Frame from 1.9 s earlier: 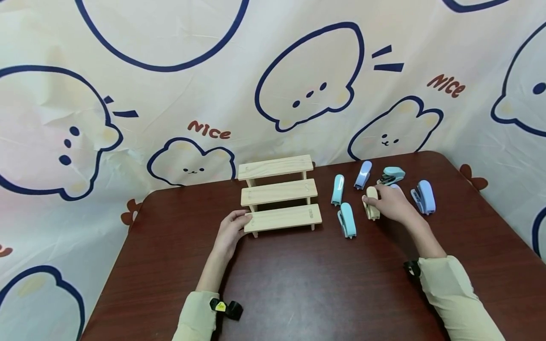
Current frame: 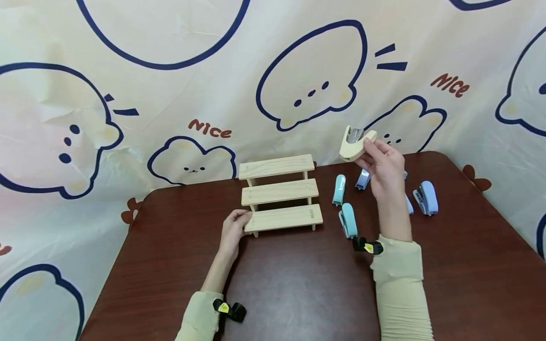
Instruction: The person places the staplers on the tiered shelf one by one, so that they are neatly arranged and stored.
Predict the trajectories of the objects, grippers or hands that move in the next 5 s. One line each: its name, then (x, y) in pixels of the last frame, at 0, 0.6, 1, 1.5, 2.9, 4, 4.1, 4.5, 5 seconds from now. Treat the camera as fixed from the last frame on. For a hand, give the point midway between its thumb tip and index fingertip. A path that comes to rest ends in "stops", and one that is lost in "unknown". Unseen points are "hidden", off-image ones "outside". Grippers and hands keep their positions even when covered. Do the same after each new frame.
cream stapler: (355, 145) (341, 141) (331, 142) (325, 147) (309, 161) (305, 160) (305, 160) (305, 159) (302, 155)
right hand: (360, 137) (345, 134) (334, 137) (326, 140) (308, 147) (301, 155) (301, 155) (301, 160) (300, 156)

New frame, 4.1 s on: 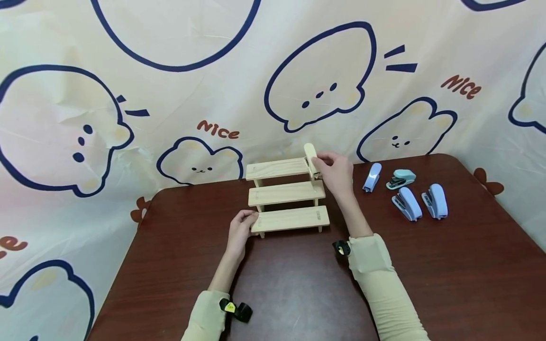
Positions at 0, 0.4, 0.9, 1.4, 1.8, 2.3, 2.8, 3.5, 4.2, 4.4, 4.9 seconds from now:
right hand: (308, 156) (309, 161) (307, 157) (303, 155) (307, 154) (306, 156) (309, 154) (308, 154) (308, 156) (314, 155) (338, 153)

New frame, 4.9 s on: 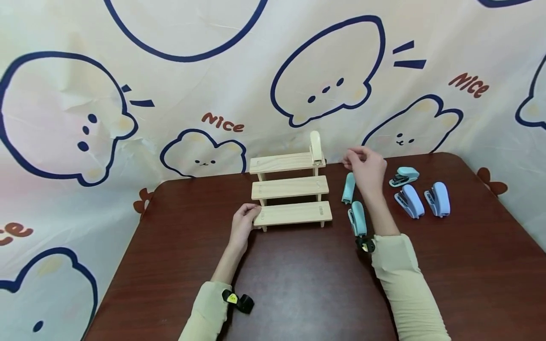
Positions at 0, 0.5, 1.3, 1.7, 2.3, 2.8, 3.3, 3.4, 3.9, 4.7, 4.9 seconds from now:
light turquoise stapler: (349, 188) (349, 188) (349, 188) (349, 188) (349, 188) (348, 188) (348, 188) (348, 188) (350, 186) (354, 172) (356, 168)
right hand: (343, 149) (355, 160) (349, 173) (347, 179) (343, 185) (343, 184) (341, 187) (341, 186) (344, 184) (350, 170) (352, 165)

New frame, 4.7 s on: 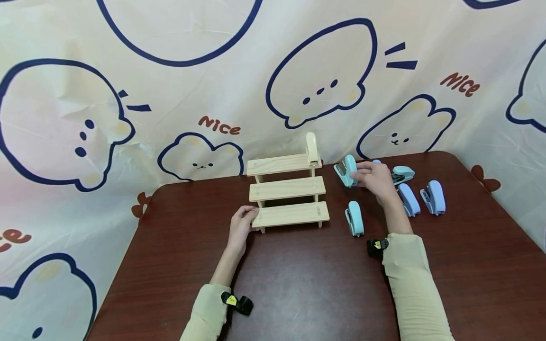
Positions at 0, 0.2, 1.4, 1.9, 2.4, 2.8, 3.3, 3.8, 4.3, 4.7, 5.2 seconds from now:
light turquoise stapler: (347, 170) (349, 167) (355, 137) (332, 128) (316, 129) (300, 135) (292, 140) (288, 144) (283, 151) stops
right hand: (346, 170) (348, 165) (359, 133) (333, 125) (315, 126) (299, 131) (288, 137) (281, 141) (275, 150) (272, 152) (272, 154)

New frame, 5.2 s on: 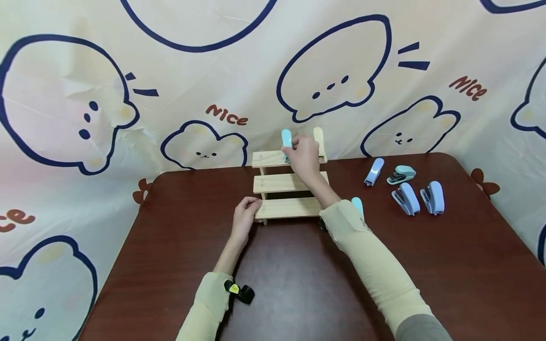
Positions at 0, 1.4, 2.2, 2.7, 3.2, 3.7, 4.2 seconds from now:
right hand: (279, 147) (393, 152) (409, 165) (411, 169) (406, 173) (404, 177) (405, 179)

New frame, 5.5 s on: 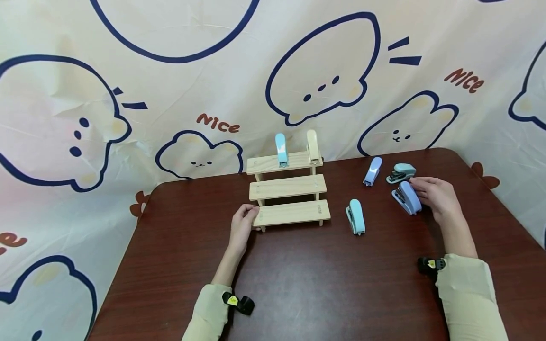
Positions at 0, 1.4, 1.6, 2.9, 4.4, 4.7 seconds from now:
right hand: (405, 179) (402, 180) (402, 180) (398, 187) (402, 186) (405, 180)

